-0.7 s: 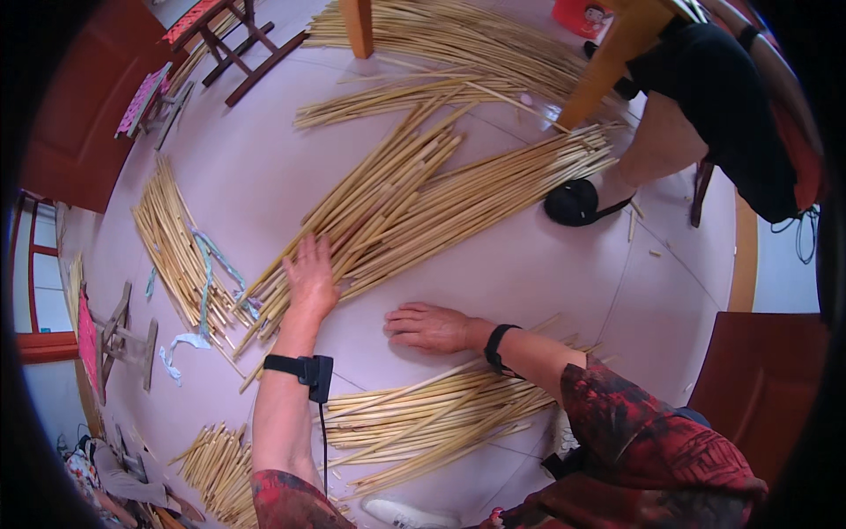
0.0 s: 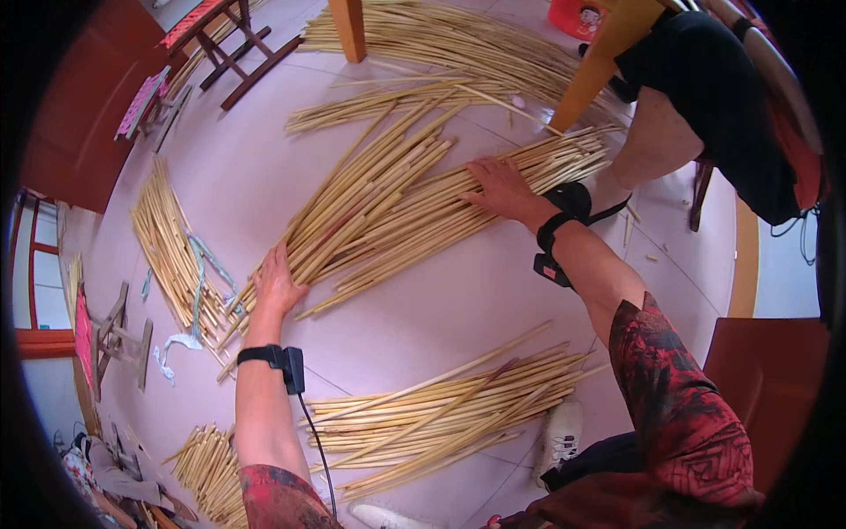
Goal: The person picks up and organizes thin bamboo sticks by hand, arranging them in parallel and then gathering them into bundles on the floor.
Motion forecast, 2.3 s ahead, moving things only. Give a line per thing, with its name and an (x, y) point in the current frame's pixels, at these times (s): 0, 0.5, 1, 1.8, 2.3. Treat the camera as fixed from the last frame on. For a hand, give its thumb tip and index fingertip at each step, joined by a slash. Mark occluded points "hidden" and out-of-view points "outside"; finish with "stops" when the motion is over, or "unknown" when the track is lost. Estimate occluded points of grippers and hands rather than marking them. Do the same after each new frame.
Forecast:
loose bundle of long bamboo sticks: (350, 204) (333, 201) (341, 205) stops
bundle of long bamboo sticks: (456, 202) (451, 227) (455, 215) (460, 235) (475, 226)
left hand: (303, 288)/(280, 243) (286, 271)/(267, 237) (300, 281)/(280, 241) (443, 257)/(444, 228) (436, 276)/(432, 248)
right hand: (467, 198)/(472, 165) (493, 237)/(468, 191) (492, 223)/(464, 185) (485, 236)/(467, 218) (480, 234)/(469, 238)

